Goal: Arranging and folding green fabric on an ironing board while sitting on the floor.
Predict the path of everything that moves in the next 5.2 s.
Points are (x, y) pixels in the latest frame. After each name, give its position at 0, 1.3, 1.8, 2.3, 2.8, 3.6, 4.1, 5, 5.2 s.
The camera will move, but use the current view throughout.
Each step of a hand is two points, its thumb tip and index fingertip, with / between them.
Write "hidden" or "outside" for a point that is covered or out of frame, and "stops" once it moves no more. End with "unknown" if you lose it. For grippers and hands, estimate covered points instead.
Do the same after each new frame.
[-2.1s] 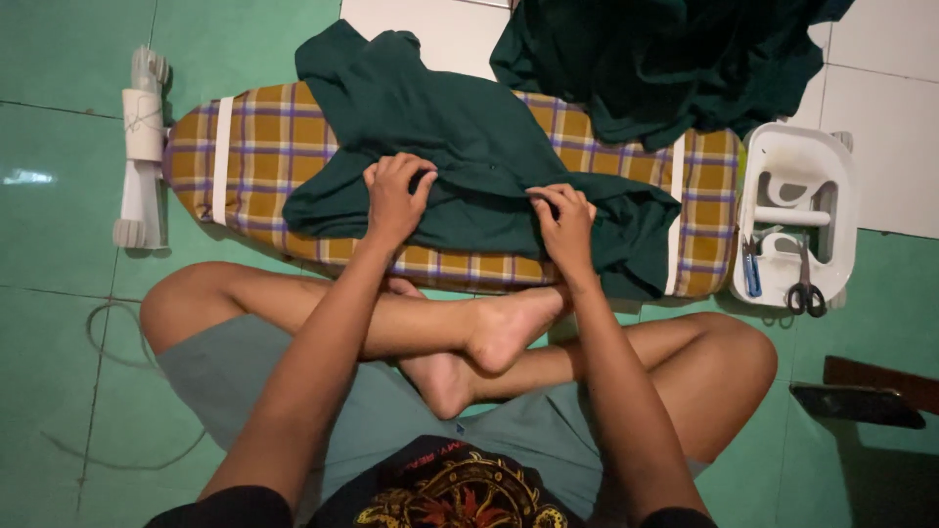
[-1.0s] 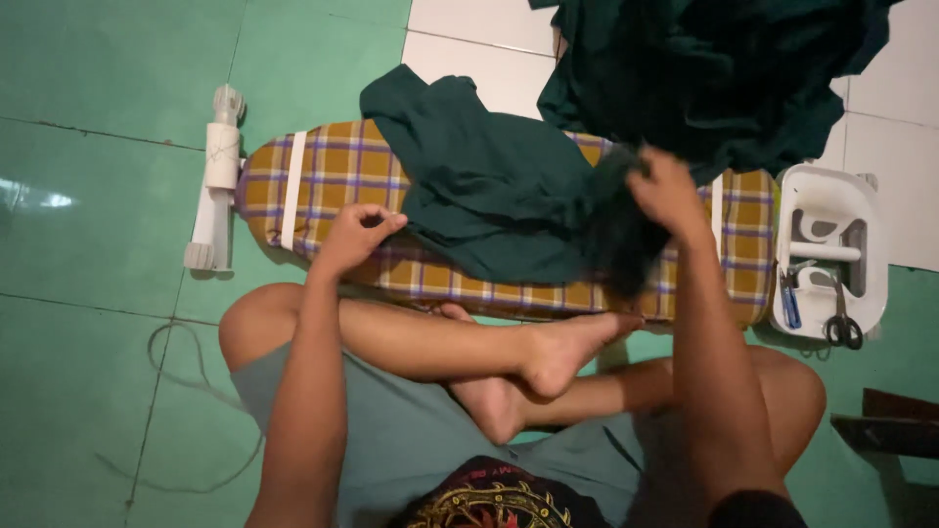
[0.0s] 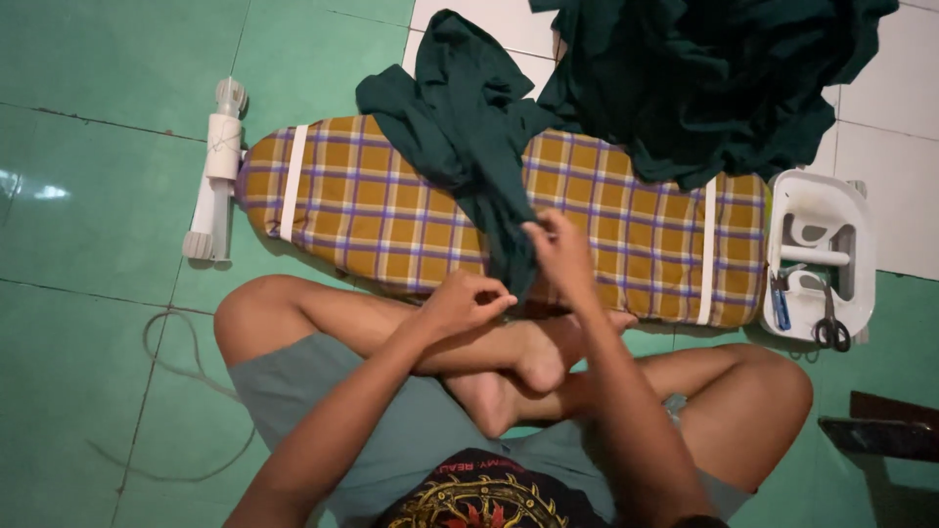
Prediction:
dark green garment: (469, 139) (521, 167) (507, 163) (519, 172) (517, 182) (516, 167) (513, 171) stops
left hand: (510, 300)/(512, 301) (435, 132)/(397, 65) (430, 196)/(426, 191) (428, 232)/(418, 216) (371, 226)/(379, 200) (384, 202)/(374, 176) (380, 184)/(384, 188) (348, 172)/(358, 185) (359, 179)/(364, 192)
right hand: (520, 227)/(530, 221) (624, 289)/(653, 239) (614, 290)/(625, 278) (714, 250)/(713, 242) (695, 275)/(700, 261) (751, 245)/(750, 224) (714, 242)/(712, 240) (737, 243)/(729, 245) (725, 239)/(726, 235)

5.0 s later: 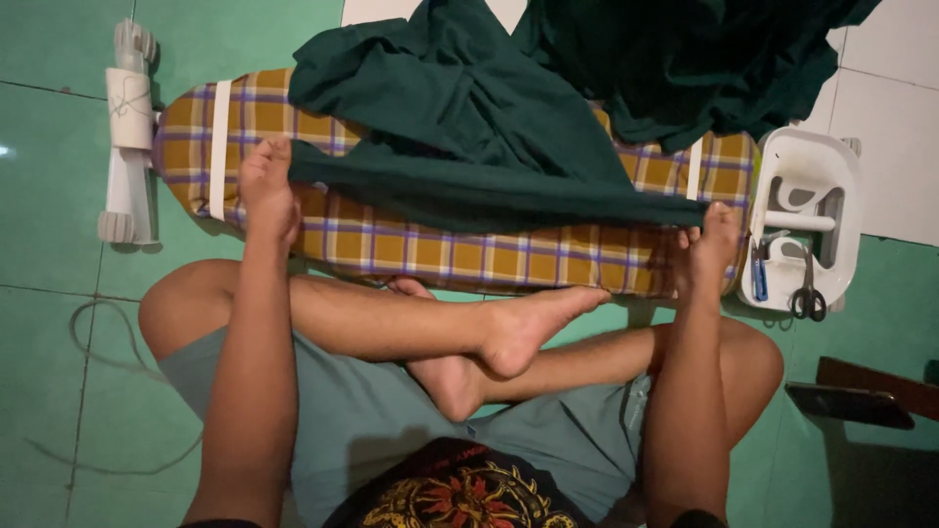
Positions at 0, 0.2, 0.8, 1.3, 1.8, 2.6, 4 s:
dark green garment: (469, 129) (470, 130) (466, 132) (462, 124) (473, 125) (490, 143) (478, 143)
blue thread snips: (760, 271) (760, 271) (760, 271) (760, 271) (760, 271) (756, 268) (710, 199)
left hand: (279, 134)/(294, 148) (294, 142)/(302, 157) (381, 168)/(379, 138) (431, 220)/(415, 165) (427, 218)/(411, 162) (663, 214)/(675, 185) (653, 247)/(669, 214)
right hand: (720, 206)/(711, 209) (707, 203)/(708, 199) (572, 207)/(602, 174) (428, 251)/(440, 188) (505, 255)/(513, 204) (754, 273)/(766, 259) (693, 197)/(698, 196)

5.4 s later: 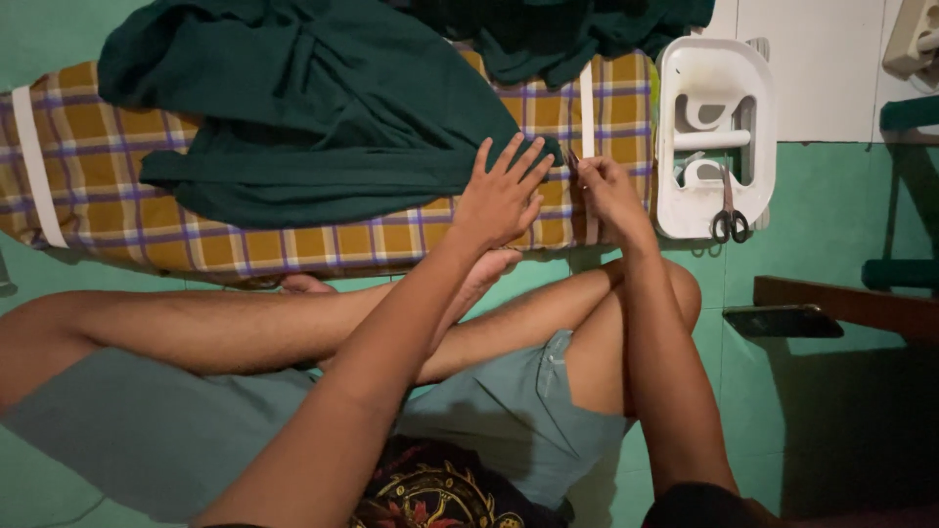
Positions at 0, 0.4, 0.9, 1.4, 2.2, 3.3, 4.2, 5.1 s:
dark green garment: (320, 114) (321, 110) (322, 113) (313, 110) (297, 112) (287, 101) (304, 116) (298, 124)
blue thread snips: (574, 164) (572, 160) (572, 162) (615, 178) (670, 198) (656, 204) stops
left hand: (541, 196)/(553, 157) (540, 195)/(554, 157) (541, 196)/(552, 158) (539, 197)/(551, 158) (314, 212)/(316, 203) (171, 164)/(153, 144) (269, 296)/(258, 252) (153, 186)/(107, 121)
right hand: (582, 164)/(576, 169) (578, 157)/(573, 162) (576, 157)/(572, 161) (634, 156)/(639, 147) (671, 185)/(684, 182) (278, 190)/(248, 137) (448, 173)/(446, 130) (502, 173)/(515, 177)

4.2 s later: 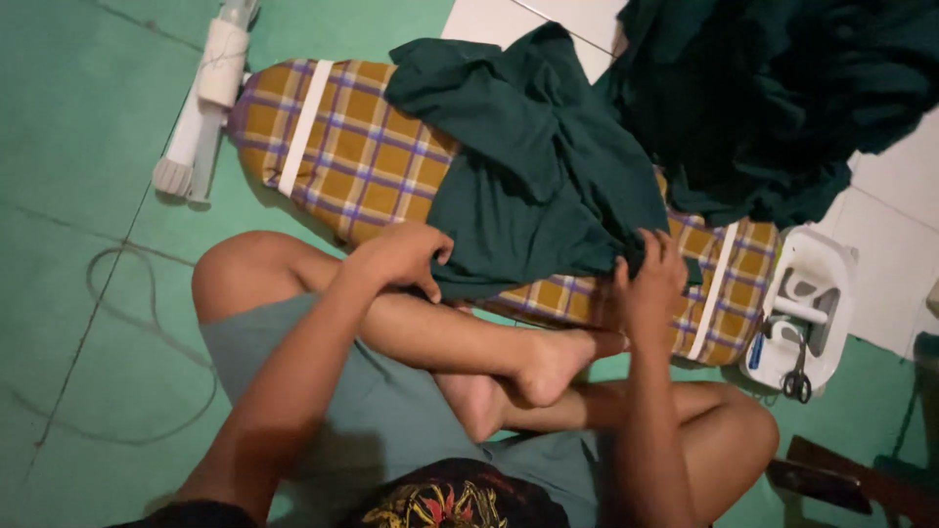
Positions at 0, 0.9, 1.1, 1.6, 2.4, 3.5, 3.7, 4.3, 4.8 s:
dark green garment: (536, 176) (544, 185) (549, 182) (539, 182) (550, 194) (540, 184) stops
left hand: (437, 305)/(438, 264) (422, 190)/(412, 128) (423, 195)/(420, 125) (443, 223)/(448, 182) (393, 183)/(395, 144) (433, 191)/(442, 135) (420, 178)/(431, 133) (430, 160)/(416, 147) (433, 189)/(437, 167)
right hand: (621, 261)/(642, 231) (670, 279)/(674, 286) (648, 281)/(684, 254) (713, 279)/(710, 272) (696, 326)/(707, 301) (454, 232)/(445, 216) (443, 224)/(449, 189) (475, 195)/(464, 189) (443, 198)/(455, 189)

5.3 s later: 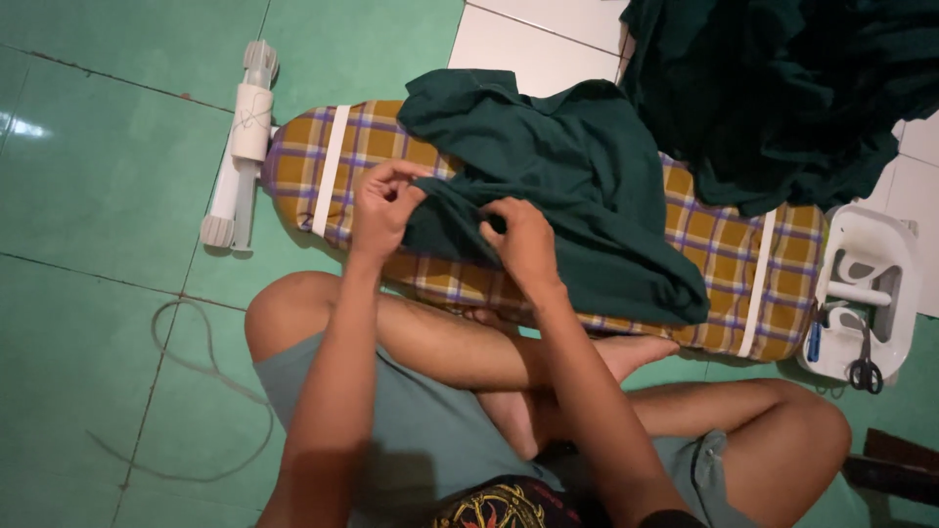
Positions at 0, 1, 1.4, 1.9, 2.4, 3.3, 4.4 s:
dark green garment: (555, 191) (550, 191) (548, 190) (548, 192) (549, 187) (553, 190) (568, 208)
left hand: (425, 189)/(425, 177) (431, 181)/(435, 169) (406, 180)/(409, 169) (438, 202)/(417, 176) (454, 219)/(451, 187) (447, 216)/(444, 168) (626, 232)/(615, 231)
right hand: (483, 226)/(483, 213) (461, 227)/(473, 205) (481, 234)/(497, 219) (482, 275)/(504, 199) (501, 193)/(496, 159) (581, 284)/(583, 260) (660, 323)/(692, 252)

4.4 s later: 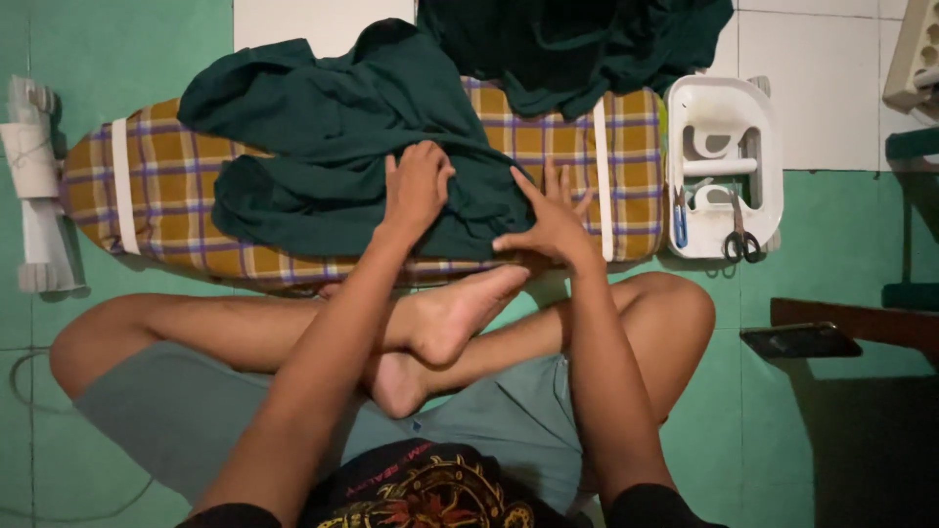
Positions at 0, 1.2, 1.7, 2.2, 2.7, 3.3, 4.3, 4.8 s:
dark green garment: (374, 158) (371, 154) (370, 142) (371, 148) (401, 145) (336, 157) (335, 195) (306, 175)
left hand: (451, 167)/(442, 170) (448, 231)/(448, 153) (494, 214)/(493, 159) (472, 238)/(480, 136) (320, 206)/(295, 125) (261, 186)/(268, 160) (233, 149)/(263, 150) (241, 181)/(239, 120)
right hand: (497, 249)/(513, 170) (491, 197)/(496, 150) (490, 217)/(500, 155) (491, 240)/(499, 150) (518, 208)/(560, 142) (403, 226)/(442, 137) (402, 197)/(399, 184) (307, 151)/(302, 144)

